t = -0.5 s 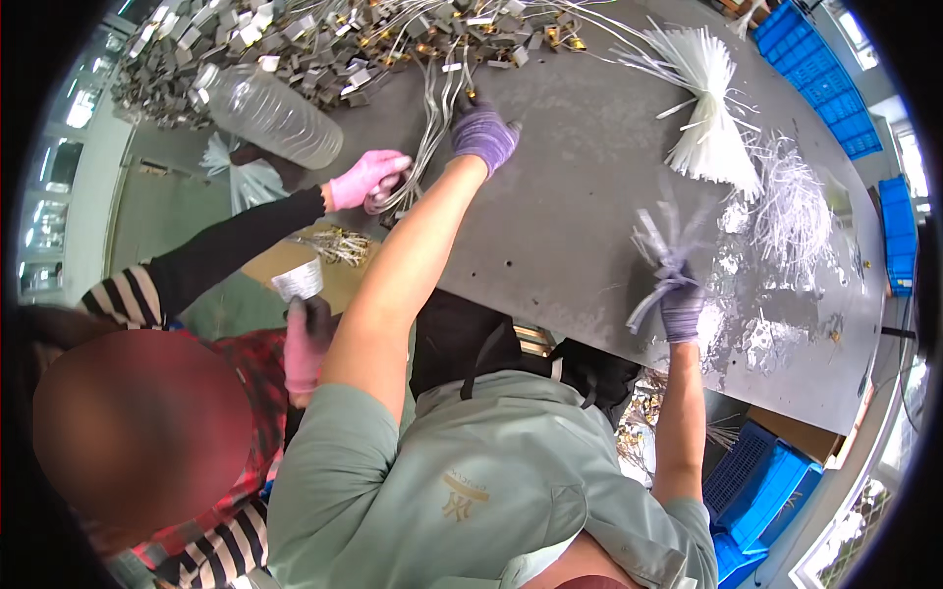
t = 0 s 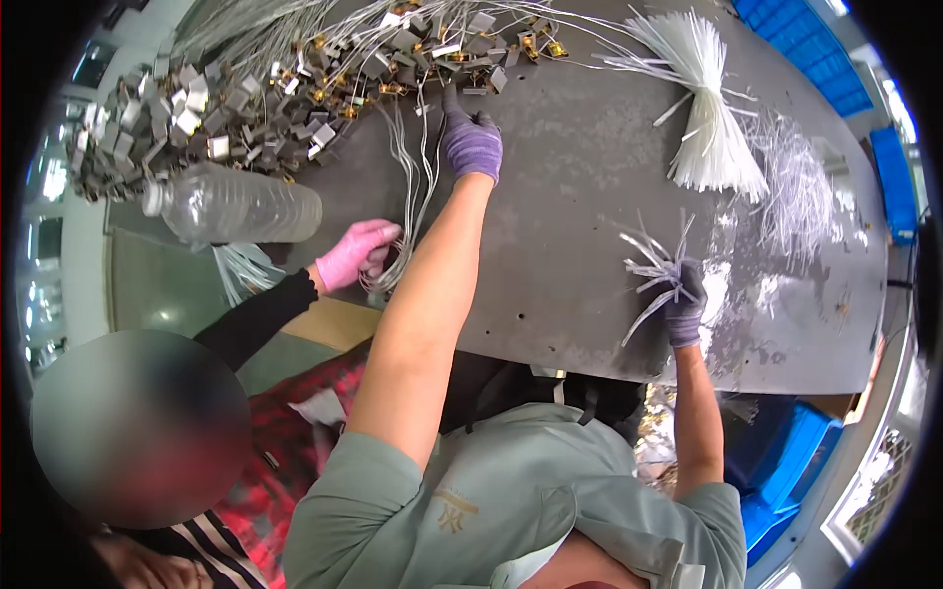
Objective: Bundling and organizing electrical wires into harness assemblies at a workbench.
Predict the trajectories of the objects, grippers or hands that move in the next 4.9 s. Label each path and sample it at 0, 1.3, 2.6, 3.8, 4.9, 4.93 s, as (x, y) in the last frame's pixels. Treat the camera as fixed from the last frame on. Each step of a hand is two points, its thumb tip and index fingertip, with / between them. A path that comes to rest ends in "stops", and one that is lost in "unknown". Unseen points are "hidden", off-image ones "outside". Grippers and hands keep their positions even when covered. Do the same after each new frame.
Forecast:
bunch of translucent plastic strips: (665, 274) (698, 188) (622, 247) (672, 244) (703, 187) (705, 188)
white wire with gray end block: hidden (574, 271) (574, 279) (581, 112) stops
left hand: (486, 116)/(447, 88) (449, 394)/(437, 410) (508, 335)/(502, 354) (429, 96)/(410, 92) (425, 388)/(428, 369) (425, 388)/(427, 367)
right hand: (672, 278)/(671, 265) (683, 185)/(671, 170) (609, 271)/(591, 263) (641, 240)/(634, 227) (699, 168)/(685, 152) (703, 170)/(689, 154)

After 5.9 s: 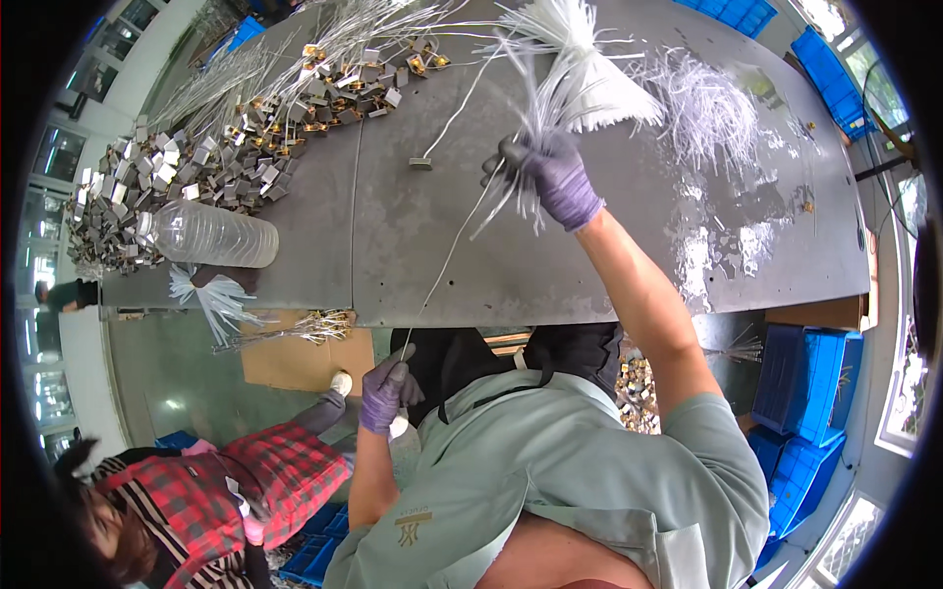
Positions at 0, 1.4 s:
bunch of translucent plastic strips: (530, 147) (475, 239)
white wire with gray end block: (458, 236) (481, 218)
left hand: (400, 365)/(410, 348) (455, 320)/(473, 311)
right hand: (519, 141)/(513, 137) (466, 267)/(469, 269)

